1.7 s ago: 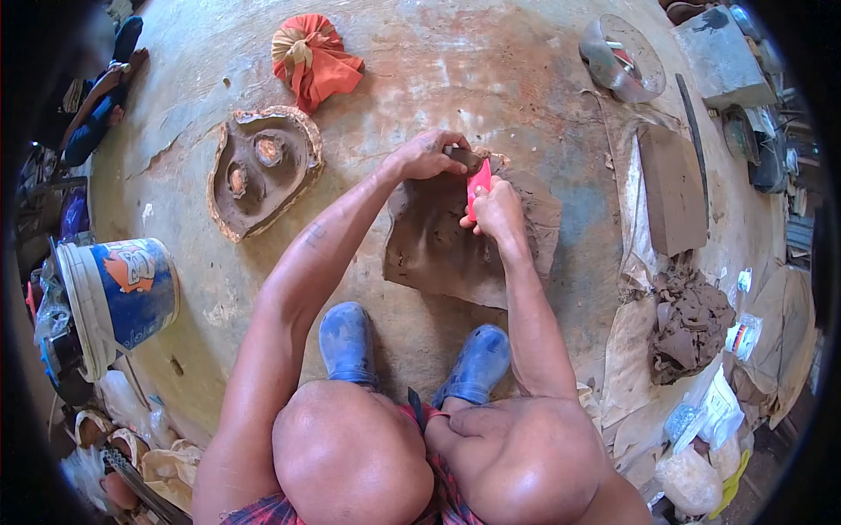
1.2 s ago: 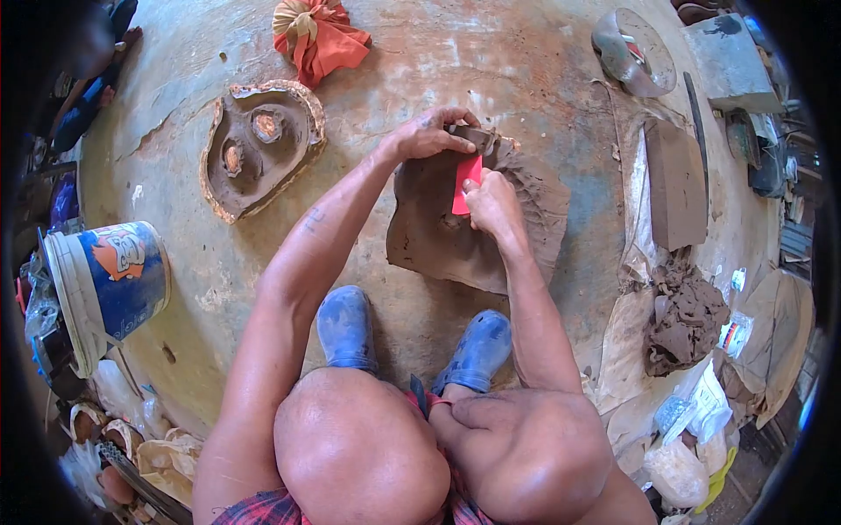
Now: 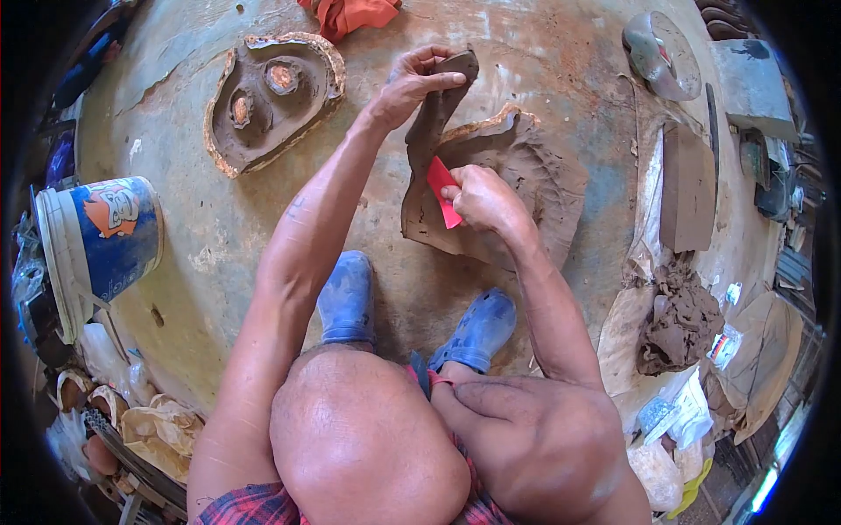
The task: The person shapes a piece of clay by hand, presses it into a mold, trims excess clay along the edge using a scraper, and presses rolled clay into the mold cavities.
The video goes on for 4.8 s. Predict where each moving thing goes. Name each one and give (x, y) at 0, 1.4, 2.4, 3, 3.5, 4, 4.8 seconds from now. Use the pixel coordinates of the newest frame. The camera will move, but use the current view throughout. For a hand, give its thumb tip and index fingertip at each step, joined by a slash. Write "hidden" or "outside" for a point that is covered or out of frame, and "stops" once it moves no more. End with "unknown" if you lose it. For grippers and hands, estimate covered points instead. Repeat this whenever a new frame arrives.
red plastic scraper: (444, 192) (437, 191) (498, 227) (412, 297) (697, 279) (663, 247) (617, 211)
long strip of excess clay: (428, 129) (382, 200) (386, 210) (361, 236) (684, 255) hidden hidden
left hand: (462, 81)/(463, 60) (426, 233)/(409, 230) (385, 220)/(370, 168) (375, 243)/(356, 222) (654, 305)/(721, 152) (446, 140)/(439, 146) (483, 293)/(479, 299)
right hand: (444, 192)/(453, 202) (445, 198)/(451, 197) (502, 235)/(507, 244) (432, 299)/(425, 285) (677, 289)/(681, 267) (682, 345)/(685, 343) (622, 207)/(615, 204)

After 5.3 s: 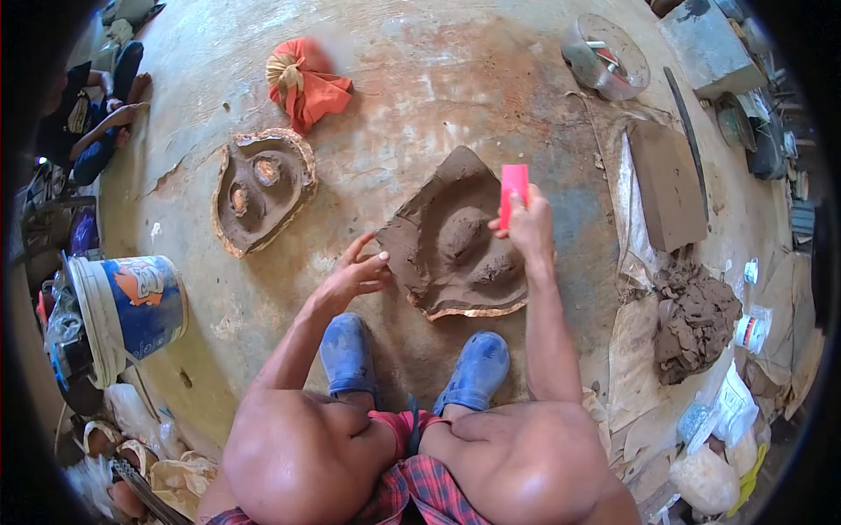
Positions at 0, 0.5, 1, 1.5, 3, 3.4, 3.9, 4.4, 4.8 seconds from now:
red plastic scraper: (513, 193) (491, 189) (461, 205) (450, 216) (522, 145) (745, 337) (514, 186) (489, 182) (466, 190)
wide strip of excess clay: hidden hidden (435, 182) (423, 191) (460, 161) hidden hidden hidden hidden
left hand: (384, 255)/(373, 238) (408, 240)/(402, 217) (408, 237)/(401, 213) (411, 225)/(404, 200) (482, 160)/(505, 113) (435, 171)/(428, 148) (416, 286)/(416, 263) (420, 295)/(415, 261) (421, 295)/(416, 259)
right hand: (515, 188)/(508, 193) (490, 183)/(490, 197) (459, 200)/(466, 203) (448, 216)/(453, 220) (510, 154)/(505, 116) (745, 332)/(751, 329) (516, 189)/(512, 183) (489, 185)/(490, 177) (466, 195)/(464, 183)

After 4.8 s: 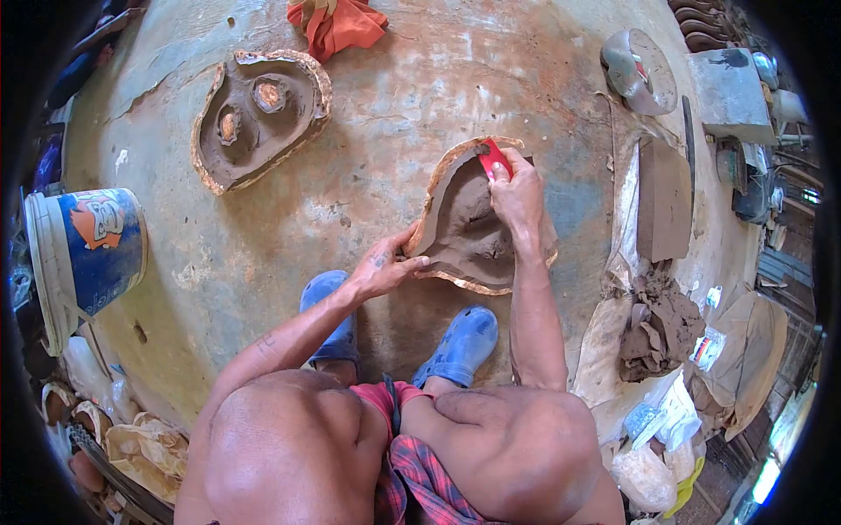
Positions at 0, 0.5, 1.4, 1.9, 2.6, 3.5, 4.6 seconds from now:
red plastic scraper: (495, 160) (460, 184) (441, 212) (598, 233) (500, 176) (499, 170) (495, 207)
clay-lined mold half: (481, 218) (482, 218) (487, 210) (492, 201) (489, 199) (499, 198) (508, 192)
left hand: (428, 261)/(425, 221) (428, 258)/(425, 221) (393, 190)/(403, 184) (426, 70)/(439, 83) (426, 225)/(430, 231) (471, 208)/(465, 141) (473, 212)/(484, 186)
right hand: (495, 166)/(494, 153) (466, 188)/(461, 177) (447, 219)/(448, 210) (599, 231)/(593, 232) (512, 183)/(503, 161) (511, 177)/(503, 160) (502, 208)/(495, 196)

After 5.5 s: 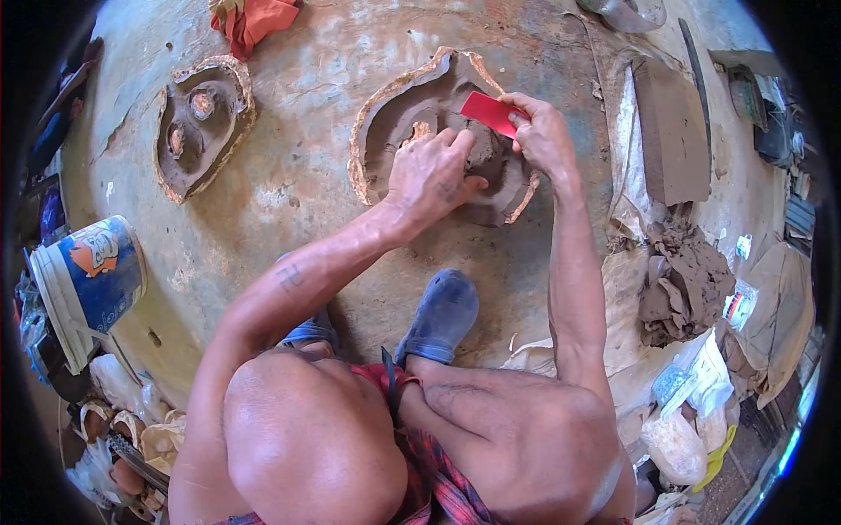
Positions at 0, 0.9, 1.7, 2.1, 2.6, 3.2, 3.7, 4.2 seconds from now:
red plastic scraper: (493, 114) (497, 111) (495, 158) (542, 188) (527, 278) stops
hand-rolled clay piece: (476, 151) (453, 148) (472, 162) (450, 156) (491, 224) (469, 218) hidden hidden
left hand: (482, 183)/(458, 155) (447, 169)/(470, 140) (479, 180)/(464, 144) (476, 175)/(476, 153) (486, 228)/(506, 167) (488, 180)/(504, 190) (496, 145)/(523, 94) (419, 171)/(461, 25)
right hand: (511, 113)/(499, 98) (525, 106)/(513, 92) (509, 159)/(494, 147) (555, 196)/(546, 184) (461, 256)/(496, 176) (558, 230)/(588, 210) (571, 198)/(547, 78) (639, 189)/(584, 15)

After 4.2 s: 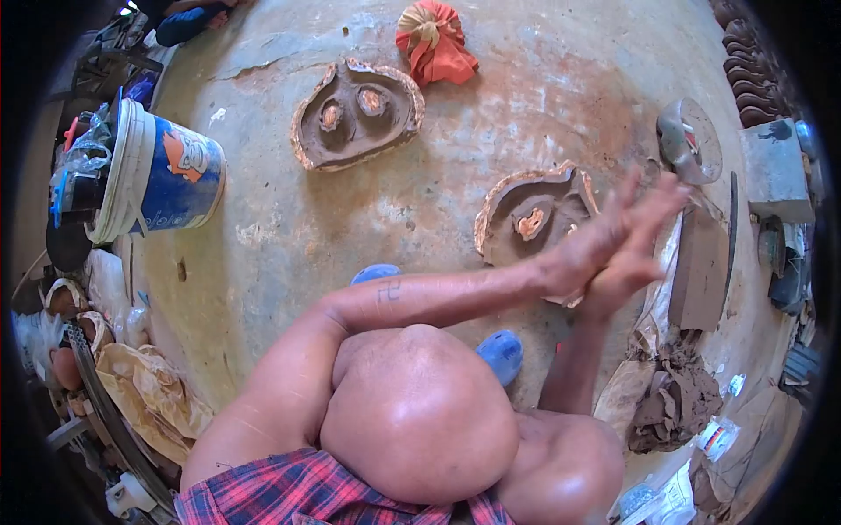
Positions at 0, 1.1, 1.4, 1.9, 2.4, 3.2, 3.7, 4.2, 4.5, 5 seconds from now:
hand-rolled clay piece: hidden (577, 239) (570, 232) (573, 247) (561, 239) (507, 239) (509, 229) (508, 219) (510, 213) (515, 205)
left hand: (625, 232)/(627, 171) (582, 217)/(623, 153) (569, 184)/(616, 181) (546, 180)/(603, 191) (545, 184)/(594, 200) (495, 244)/(491, 230) (498, 228)/(500, 211) (500, 216)/(506, 197) (501, 207)/(513, 190) (504, 196)/(522, 188)
right hand: (686, 263)/(678, 185) (668, 233)/(670, 182) (635, 227)/(648, 182) (625, 216)/(650, 204) (648, 241)/(668, 219) (525, 257)/(530, 243) (520, 249)/(545, 205) (511, 243)/(559, 202) (506, 236)/(559, 199) (509, 221)/(564, 194)

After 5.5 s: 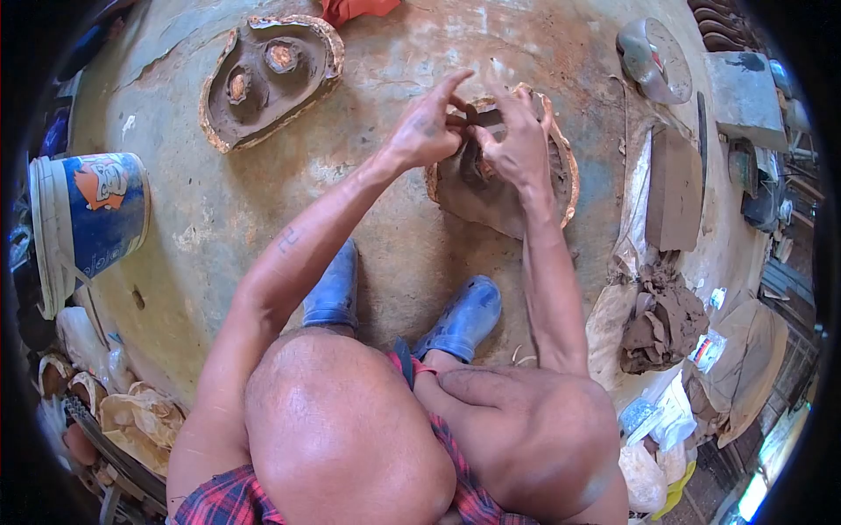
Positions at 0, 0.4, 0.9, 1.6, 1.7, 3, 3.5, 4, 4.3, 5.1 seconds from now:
hand-rolled clay piece: (469, 138) (478, 135) (486, 130) (496, 129) (495, 127) (484, 136) (483, 138) (478, 145) stops
left hand: (458, 132)/(471, 73) (486, 208)/(457, 149) (490, 204)/(463, 143) (493, 186)/(483, 122) (496, 182)/(484, 116) (474, 126)/(465, 91) (437, 129)/(439, 128) (427, 155)/(430, 150) stops
right hand: (477, 127)/(496, 84) (484, 119)/(483, 92) (485, 118)/(487, 94) (500, 119)/(519, 113) (503, 119)/(523, 114) (522, 142)/(514, 124) (515, 150)/(512, 136) (511, 166)/(510, 143) (507, 169)/(505, 155) (498, 192)/(499, 179)

